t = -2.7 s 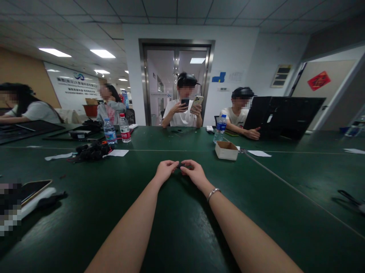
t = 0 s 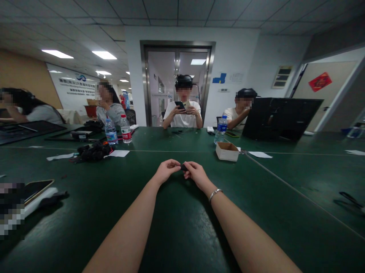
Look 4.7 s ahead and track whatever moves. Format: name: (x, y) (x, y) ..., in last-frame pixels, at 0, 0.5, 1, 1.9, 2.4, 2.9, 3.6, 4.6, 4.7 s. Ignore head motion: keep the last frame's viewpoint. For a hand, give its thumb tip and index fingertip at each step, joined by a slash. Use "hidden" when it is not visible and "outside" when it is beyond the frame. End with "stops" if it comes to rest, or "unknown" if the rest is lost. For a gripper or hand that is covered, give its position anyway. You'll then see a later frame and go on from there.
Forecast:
left hand: (182, 168)/(180, 165) (183, 167)/(180, 166) (182, 166)/(178, 169) (183, 169)/(181, 165) (184, 170)/(181, 165) (181, 166)/(180, 162) (182, 167)/(179, 167) (178, 160)/(175, 174) (178, 159)/(175, 173)

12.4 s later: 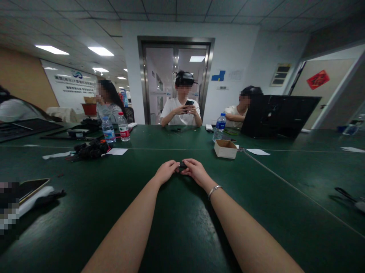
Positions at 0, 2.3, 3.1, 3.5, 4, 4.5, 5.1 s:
small black device with metal tip: (182, 166) hidden (306, 191) (303, 191) (301, 190) (305, 193) (313, 199)
left hand: (179, 162)/(179, 169) (74, 195)/(76, 188) (80, 192)/(83, 185) (80, 192)/(83, 184) (80, 191)/(83, 186) (87, 189)/(96, 185) (148, 174)/(152, 174)
right hand: (184, 161)/(183, 161) (310, 182)/(306, 193) (299, 185)/(300, 192) (297, 184)/(300, 192) (299, 184)/(301, 189) unknown

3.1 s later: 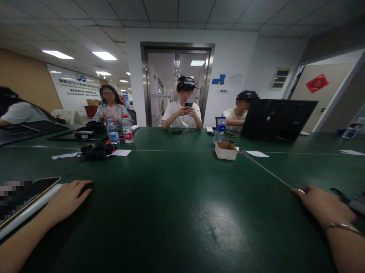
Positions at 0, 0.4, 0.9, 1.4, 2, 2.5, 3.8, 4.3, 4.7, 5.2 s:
small black device with metal tip: (302, 191) (300, 191) (298, 190) (301, 193) (307, 197) stops
left hand: (88, 190)/(89, 184) (88, 190)/(89, 183) (88, 189)/(90, 185) (94, 187)/(102, 184) (152, 174)/(155, 174) (180, 162)/(180, 159) (174, 162)/(177, 161) (179, 164)/(174, 163) (180, 165)/(176, 164) (179, 164)/(179, 164)

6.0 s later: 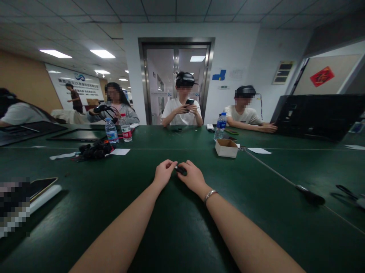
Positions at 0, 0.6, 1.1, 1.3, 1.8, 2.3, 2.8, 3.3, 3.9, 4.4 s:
right hand: (178, 174)/(177, 170) (179, 170)/(178, 169) (178, 169)/(178, 168) (179, 165)/(178, 170) (181, 162)/(180, 164) (179, 169)/(179, 164) stops

